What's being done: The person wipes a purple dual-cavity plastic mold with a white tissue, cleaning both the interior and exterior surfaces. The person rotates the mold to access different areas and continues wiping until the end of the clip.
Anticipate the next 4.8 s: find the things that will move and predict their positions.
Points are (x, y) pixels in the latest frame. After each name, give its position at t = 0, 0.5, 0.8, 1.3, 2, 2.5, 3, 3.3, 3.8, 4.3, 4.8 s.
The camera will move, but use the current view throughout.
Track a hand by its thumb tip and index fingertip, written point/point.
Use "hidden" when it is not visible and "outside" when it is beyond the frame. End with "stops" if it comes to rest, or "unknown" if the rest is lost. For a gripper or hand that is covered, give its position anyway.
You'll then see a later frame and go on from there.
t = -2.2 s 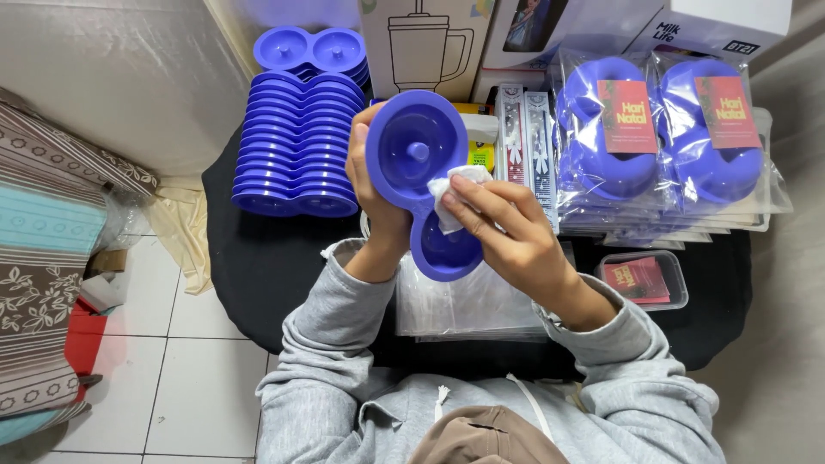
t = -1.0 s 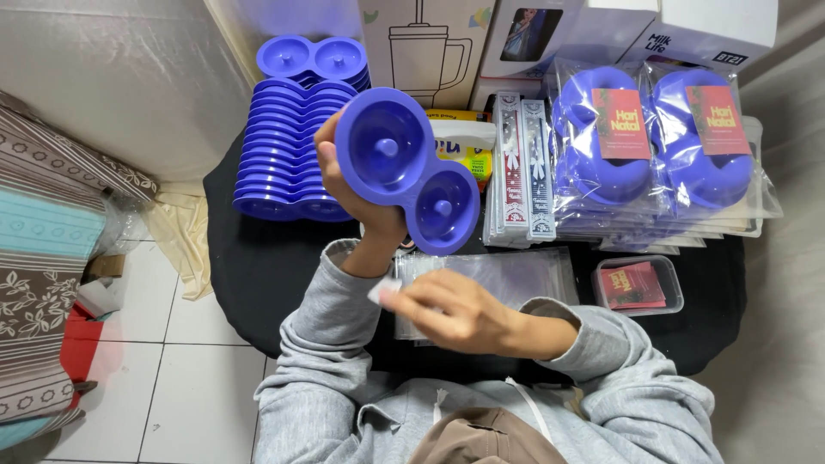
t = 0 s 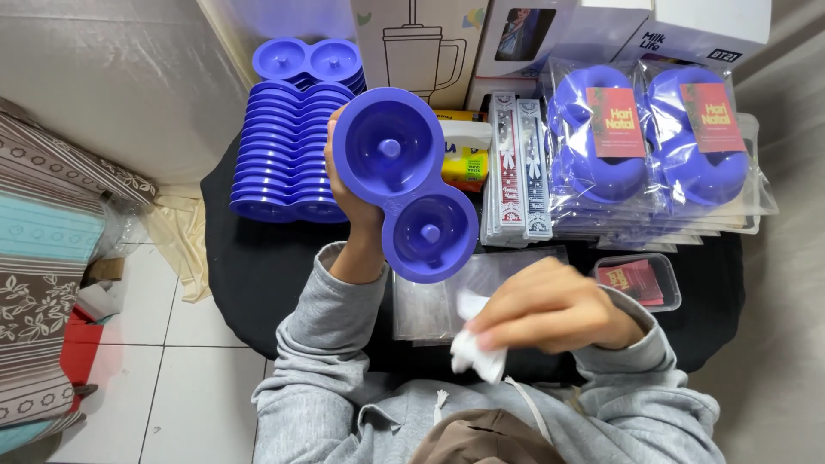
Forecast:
purple dual-cavity plastic mold: (405, 184) (433, 204) (441, 225) (444, 250) (438, 240) (436, 243) (446, 254) (409, 224) (448, 261) (401, 202) (443, 223)
white tissue: (476, 345) (448, 208) (572, 120) (549, 126) (569, 119) (495, 174) (484, 175) (492, 214) (492, 189) (485, 218) (488, 168)
left hand: (355, 122)/(402, 106) (398, 122)/(446, 121) (413, 126)/(461, 135) (453, 151)/(495, 171) (444, 141)/(485, 166) (444, 149)/(486, 168) (465, 162)/(498, 177) (405, 127)/(442, 158) (478, 177)/(498, 199) (355, 112)/(408, 124) (427, 136)/(465, 140)
right hand: (513, 331)/(476, 347) (471, 226)/(437, 220) (609, 156)/(574, 128) (588, 152)/(557, 127) (605, 149)/(581, 128) (518, 189)/(493, 195) (496, 197)/(472, 195) (521, 198)/(509, 207) (471, 219)/(454, 224) (513, 223)/(487, 213) (480, 195)/(463, 191)

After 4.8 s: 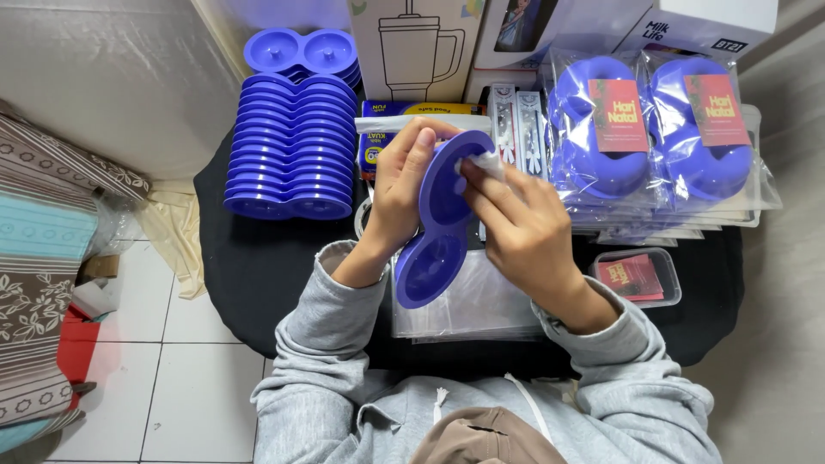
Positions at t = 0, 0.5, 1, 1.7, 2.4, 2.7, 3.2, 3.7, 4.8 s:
purple dual-cavity plastic mold: (441, 220) (446, 215) (401, 195) (391, 197) (422, 202) (409, 194) (408, 192) (405, 187) (383, 175)
white tissue: (487, 164) (461, 201) (481, 196) (513, 161) (452, 193) (469, 248) (476, 196) (443, 192) (425, 230)
left hand: (424, 131)/(464, 135) (426, 153)/(470, 141) (346, 116)/(402, 114) (355, 111)/(406, 117) (369, 120)/(419, 123) (352, 111)/(404, 116) (376, 119)/(424, 120) (339, 114)/(393, 111) (294, 150)/(336, 117)
right hand: (478, 191)/(461, 187) (454, 233)/(431, 218) (499, 203)/(474, 214) (535, 188)/(488, 183) (480, 210)/(448, 202) (496, 243)/(467, 250) (465, 221)/(435, 218) (460, 205)/(434, 191) (427, 259)/(413, 222)

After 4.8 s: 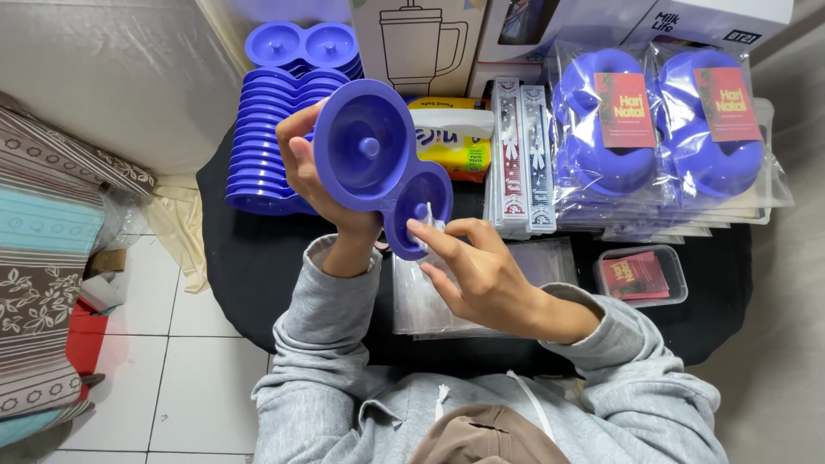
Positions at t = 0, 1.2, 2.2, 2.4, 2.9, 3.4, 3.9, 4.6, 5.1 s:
purple dual-cavity plastic mold: (385, 173) (396, 159) (442, 176) (393, 159) (405, 161) (381, 163) (408, 177) (392, 178) (431, 201)
white tissue: (428, 228) (509, 221) (513, 216) (476, 234) (442, 221) (464, 206) (462, 194) (487, 186) (467, 188)
left hand: (295, 147)/(338, 114) (341, 146)/(383, 110) (369, 138)/(411, 112) (307, 124)/(343, 96) (323, 115)/(365, 95) (346, 109)/(391, 96) (365, 106)/(413, 105) (390, 110)/(437, 122) (408, 113)/(454, 135)
right hand: (430, 257)/(415, 220) (537, 204)/(540, 168) (452, 238)/(413, 232) (427, 279)/(396, 280) (439, 256)/(432, 231) (467, 238)/(466, 242) (453, 218)/(456, 226) (507, 178)/(484, 180) (476, 205)/(470, 212)

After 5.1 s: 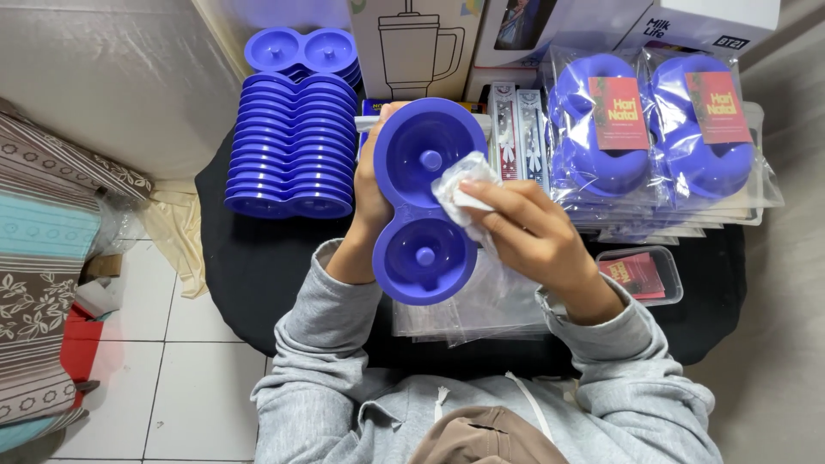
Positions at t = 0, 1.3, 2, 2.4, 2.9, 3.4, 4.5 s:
purple dual-cavity plastic mold: (428, 201) (439, 246) (442, 239) (442, 247) (408, 210) (440, 229) (436, 210)
white tissue: (463, 187) (508, 144) (516, 150) (513, 153) (479, 204) (505, 131) (472, 200)
left hand: (405, 115)/(450, 136) (462, 144)/(482, 184) (450, 139)/(478, 171) (461, 146)/(494, 166) (361, 117)/(414, 136) (418, 136)/(460, 142) (384, 162)/(442, 143)
right hand: (472, 204)/(466, 211) (516, 178)/(505, 156) (528, 180)/(492, 172) (471, 215)/(438, 196) (517, 198)/(497, 171) (437, 256)/(459, 171) (467, 232)/(438, 236)

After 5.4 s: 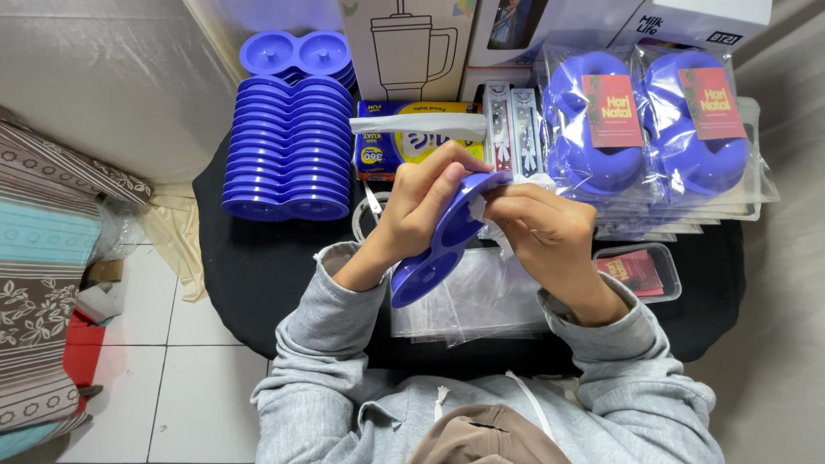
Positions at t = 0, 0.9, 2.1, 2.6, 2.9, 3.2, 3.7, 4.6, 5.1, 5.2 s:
purple dual-cavity plastic mold: (447, 236) (457, 216) (470, 240) (436, 225) (440, 239) (395, 196) (409, 190) (398, 191) (444, 229) (451, 234)
white tissue: (503, 198) (464, 221) (502, 191) (538, 171) (492, 169) (464, 240) (476, 202) (504, 191) (519, 139) (531, 127)
left hand: (453, 166)/(487, 168) (428, 156)/(475, 147) (457, 158)/(493, 161) (396, 131)/(445, 143) (432, 145)/(473, 158) (337, 127)/(393, 128) (336, 132)/(386, 127) (356, 134)/(406, 136) (429, 132)/(467, 157) (437, 139)/(475, 164)
right hand: (483, 200)/(478, 217) (446, 245)/(452, 207) (476, 215)/(436, 188) (569, 189)/(545, 137) (493, 186)/(462, 178) (482, 234)/(441, 209) (442, 227)/(409, 224) (554, 188)/(517, 190) (533, 159)/(507, 147) (559, 142)/(537, 125)

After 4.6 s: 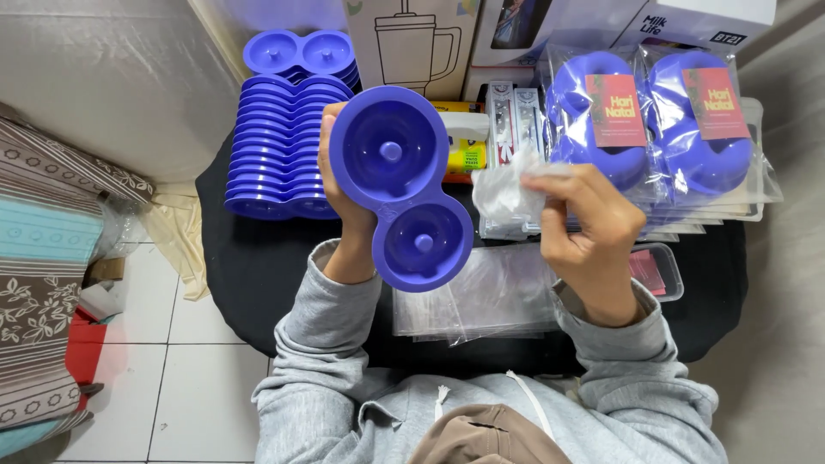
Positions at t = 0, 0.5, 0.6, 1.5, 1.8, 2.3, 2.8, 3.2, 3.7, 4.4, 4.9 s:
purple dual-cavity plastic mold: (404, 189) (449, 228) (456, 233) (402, 180) (418, 184) (372, 143) (402, 167) (369, 168) (453, 149) (420, 162) (446, 145)
white tissue: (509, 191) (525, 138) (537, 127) (484, 166) (490, 179) (428, 249) (450, 237) (480, 225) (487, 239) (519, 194) (567, 154)
left hand: (362, 132)/(412, 135) (435, 131)/(473, 156) (443, 138)/(480, 164) (371, 112)/(415, 129) (360, 107)/(409, 122) (321, 126)/(362, 113) (339, 158)/(376, 122) (341, 141)/(356, 106) (351, 139)/(336, 89) (365, 170)/(482, 143) (397, 129)/(469, 108)
right hand: (560, 188)/(523, 190) (539, 158)/(513, 147) (564, 142)/(543, 124) (528, 189)/(494, 173) (449, 226)/(411, 215) (422, 279)/(386, 270) (424, 270)/(387, 261) (496, 177)/(476, 148) (532, 175)/(530, 134) (448, 271)/(440, 274) (578, 184)/(620, 198)

